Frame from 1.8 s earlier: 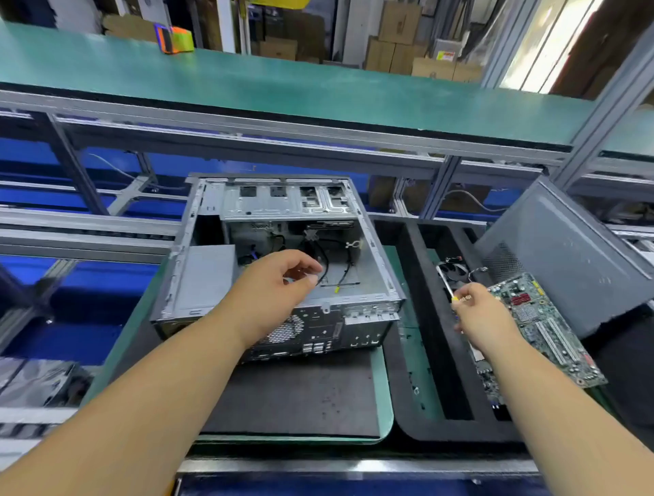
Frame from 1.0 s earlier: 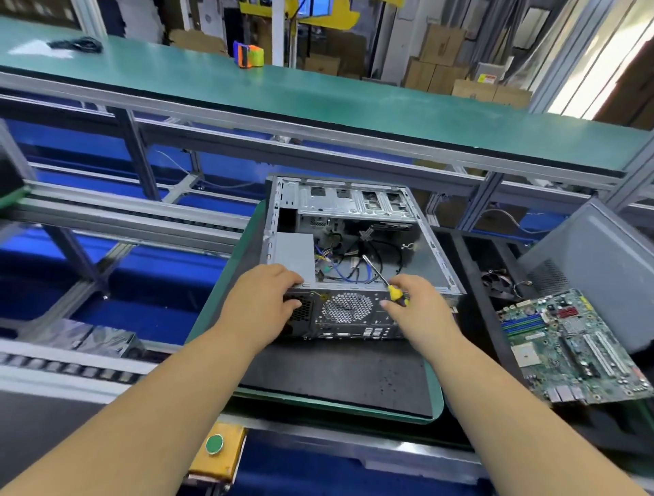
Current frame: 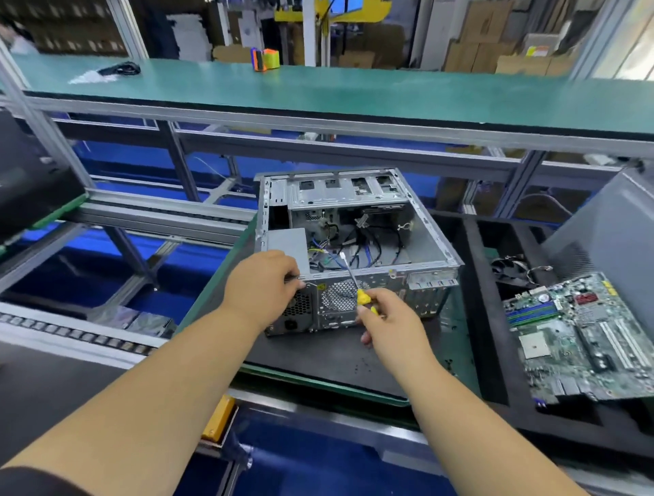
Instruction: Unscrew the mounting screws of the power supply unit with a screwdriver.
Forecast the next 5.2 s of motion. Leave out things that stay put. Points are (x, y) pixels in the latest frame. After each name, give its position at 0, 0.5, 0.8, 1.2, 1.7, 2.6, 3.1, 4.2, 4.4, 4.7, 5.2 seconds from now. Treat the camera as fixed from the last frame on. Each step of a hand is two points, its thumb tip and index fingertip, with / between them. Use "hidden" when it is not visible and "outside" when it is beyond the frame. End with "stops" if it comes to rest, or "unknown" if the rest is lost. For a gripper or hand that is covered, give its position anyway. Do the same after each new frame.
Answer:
open grey computer case: (347, 245) (332, 250) (330, 252) stops
yellow and black screwdriver: (362, 296) (331, 317) (322, 328) (319, 326) (315, 339) (311, 315) (320, 338) (316, 343) (316, 339) (317, 339) (314, 347)
left hand: (303, 279)/(295, 277) (306, 294)/(314, 259) (312, 299)/(324, 262) (313, 290)/(323, 267) (312, 287)/(321, 270) (312, 287)/(320, 270) (305, 282)/(323, 258) (318, 301)/(317, 307) (318, 301)/(318, 308) (317, 301)/(318, 307) (314, 296)/(316, 294)
right hand: (360, 307)/(356, 297) (331, 321)/(325, 318) (322, 331)/(316, 332) (320, 328)/(312, 331) (315, 322)/(297, 333) (315, 318)/(313, 334) (324, 322)/(299, 339) (304, 323)/(305, 334) (318, 313)/(292, 336) (318, 319)/(298, 333) (306, 323)/(299, 337)

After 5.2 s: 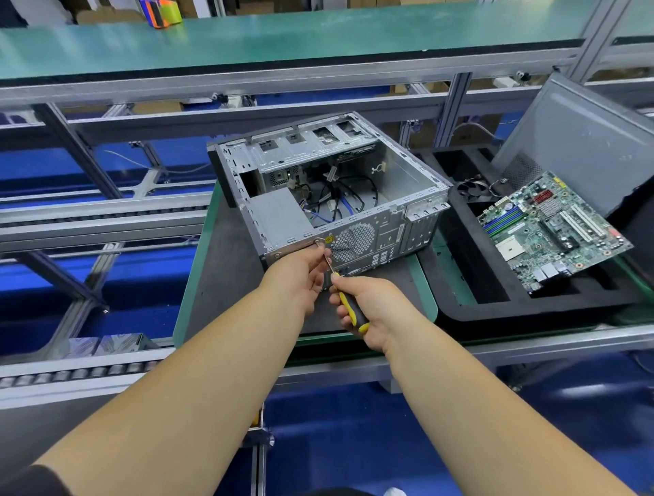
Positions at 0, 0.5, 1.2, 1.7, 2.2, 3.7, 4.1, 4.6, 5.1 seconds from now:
yellow and black screwdriver: (345, 296) (344, 277) (347, 289) (339, 279) (349, 290) (350, 287) (345, 275) (341, 277) (348, 288)
right hand: (329, 276)/(328, 291) (335, 282)/(348, 279) (340, 270)/(327, 286) (326, 280)/(343, 283) (345, 274)/(328, 293) (348, 275)/(327, 286) (344, 273)/(345, 284) (333, 281)/(335, 294) (342, 267)/(330, 288)

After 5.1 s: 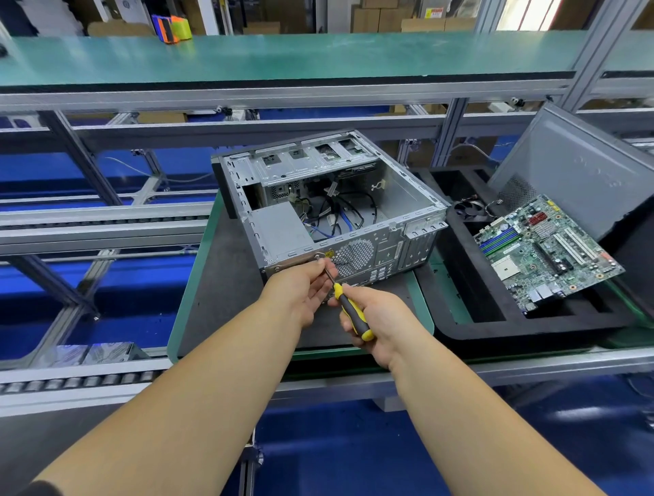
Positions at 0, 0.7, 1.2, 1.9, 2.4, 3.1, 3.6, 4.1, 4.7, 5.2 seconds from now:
yellow and black screwdriver: (346, 304) (341, 291) (347, 303) (342, 292) (345, 303) (339, 291) (346, 287) (346, 302) (332, 278) (345, 304)
right hand: (341, 282)/(329, 303) (334, 295)/(346, 304) (343, 285)/(328, 304) (336, 292)/(352, 291) (341, 287)/(325, 305) (335, 291)/(344, 305) (342, 292)/(354, 287) (340, 285)/(326, 299) stops

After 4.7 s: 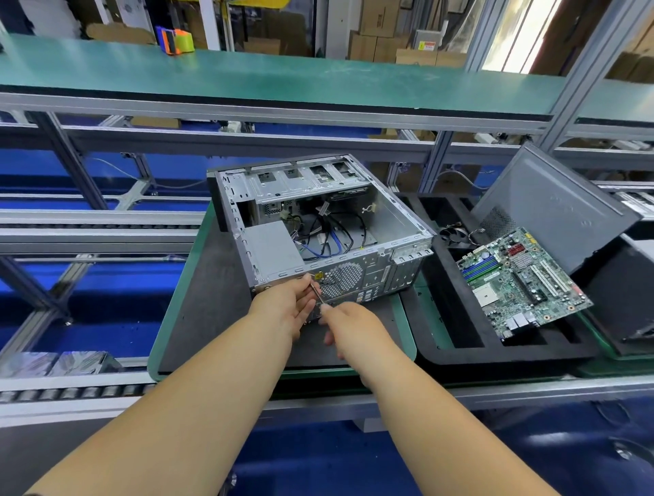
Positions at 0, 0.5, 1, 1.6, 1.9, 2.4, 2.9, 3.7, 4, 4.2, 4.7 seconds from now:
yellow and black screwdriver: (321, 301) (333, 327) (329, 313) (334, 327) (327, 313) (331, 327) (329, 312) (352, 314) (401, 298) (434, 288) (472, 297)
left hand: (312, 277)/(314, 280) (309, 276)/(313, 279) (311, 274)/(313, 278) (311, 274)/(314, 278) (310, 275)/(314, 278) (311, 274)/(312, 278) (306, 277)/(315, 279) (315, 278)/(323, 280) (348, 275)/(358, 279) (393, 284)/(403, 295) (428, 294)/(441, 305)
right hand: (323, 304)/(321, 325) (324, 307)/(318, 324) (321, 316)/(336, 305) (323, 308)/(314, 326) (318, 313)/(330, 321) (324, 310)/(317, 324) (316, 317)/(327, 319) (347, 313)/(350, 311) (386, 303)/(395, 306) (403, 290)/(403, 285) (448, 300)/(451, 302)

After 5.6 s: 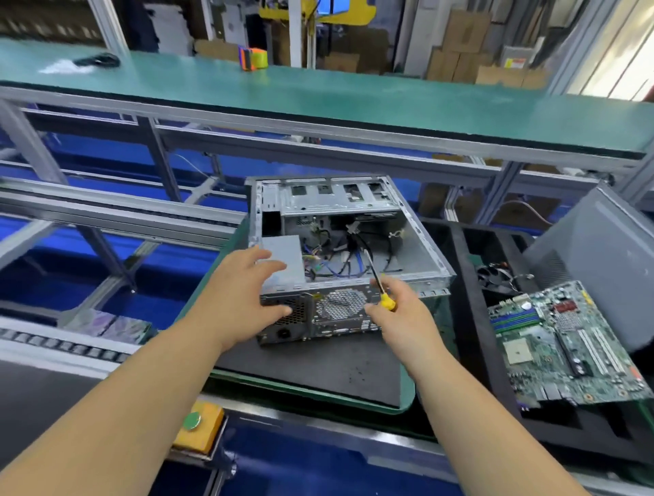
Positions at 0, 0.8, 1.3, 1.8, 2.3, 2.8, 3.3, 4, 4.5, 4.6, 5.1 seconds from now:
yellow and black screwdriver: (386, 300) (357, 309) (360, 311) (314, 360) (305, 362) (298, 382) (297, 368) (293, 345) (289, 327) (290, 332) (297, 380)
left hand: (289, 308)/(285, 264) (258, 329)/(264, 283) (284, 351)/(283, 296) (261, 353)/(267, 341) (275, 339)/(284, 331) (286, 331)/(291, 327) (291, 330)/(298, 330) stops
right hand: (367, 302)/(369, 280) (357, 321)/(352, 276) (357, 324)/(358, 305) (316, 366)/(311, 366) (308, 365)/(301, 368) (295, 358)/(277, 371) (297, 349)/(284, 367) (292, 350)/(290, 365) (293, 372)/(302, 334) (290, 365)/(301, 339) (296, 356)/(274, 376)

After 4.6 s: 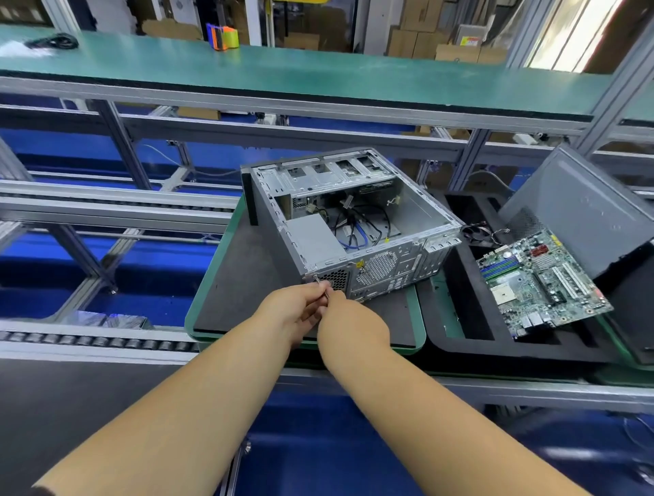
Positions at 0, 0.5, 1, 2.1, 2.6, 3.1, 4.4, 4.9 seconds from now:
yellow and black screwdriver: (324, 285) (342, 320) (335, 307) (337, 306) (332, 309) (341, 321) (342, 322) (337, 308)
left hand: (327, 287)/(331, 287) (326, 286)/(331, 286) (318, 270)/(328, 278) (320, 275)/(328, 280) stops
right hand: (329, 313)/(333, 291) (336, 303)/(323, 319) (332, 303)/(334, 325) (339, 305)/(336, 328) (330, 314)/(338, 312) (337, 306)/(324, 323) (337, 307)/(325, 321) (333, 305)/(342, 315)

